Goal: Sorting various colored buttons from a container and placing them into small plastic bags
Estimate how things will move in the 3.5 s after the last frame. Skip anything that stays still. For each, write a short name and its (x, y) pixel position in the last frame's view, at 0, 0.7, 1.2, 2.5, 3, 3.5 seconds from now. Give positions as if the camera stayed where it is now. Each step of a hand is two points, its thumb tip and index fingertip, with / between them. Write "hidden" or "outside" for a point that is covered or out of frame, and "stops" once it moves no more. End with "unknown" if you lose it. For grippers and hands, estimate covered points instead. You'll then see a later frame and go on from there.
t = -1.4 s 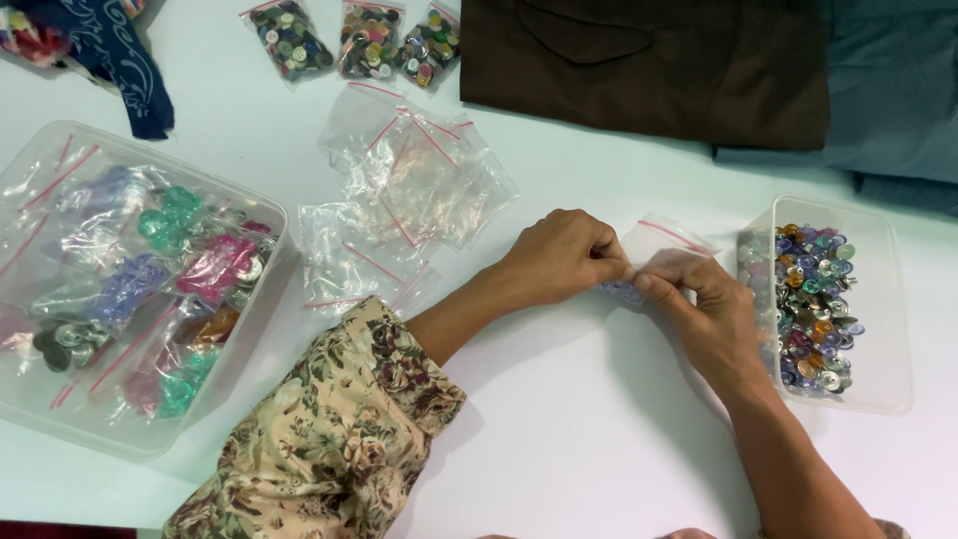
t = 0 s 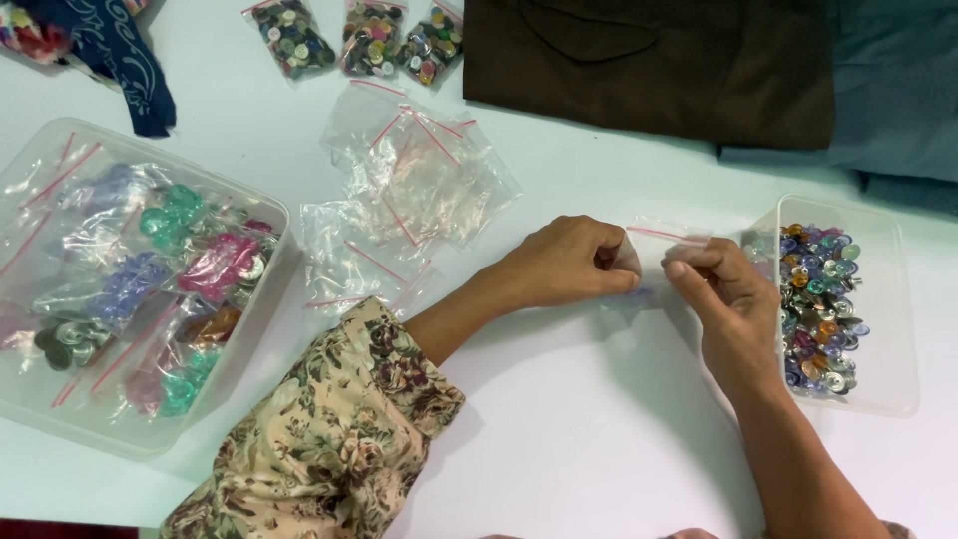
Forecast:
small clear zip bag with purple buttons: (653, 266) (661, 268) (651, 269) (656, 283) stops
left hand: (638, 283)/(617, 282) (644, 288)/(641, 279) (658, 257)/(648, 249) (661, 270)/(656, 270) (659, 273)/(653, 276) (664, 262)/(660, 268)
right hand: (666, 267)/(665, 265) (685, 268)/(688, 253) (626, 300)/(630, 287) (683, 272)/(683, 265) (682, 275)/(685, 268) (644, 292)/(639, 280)

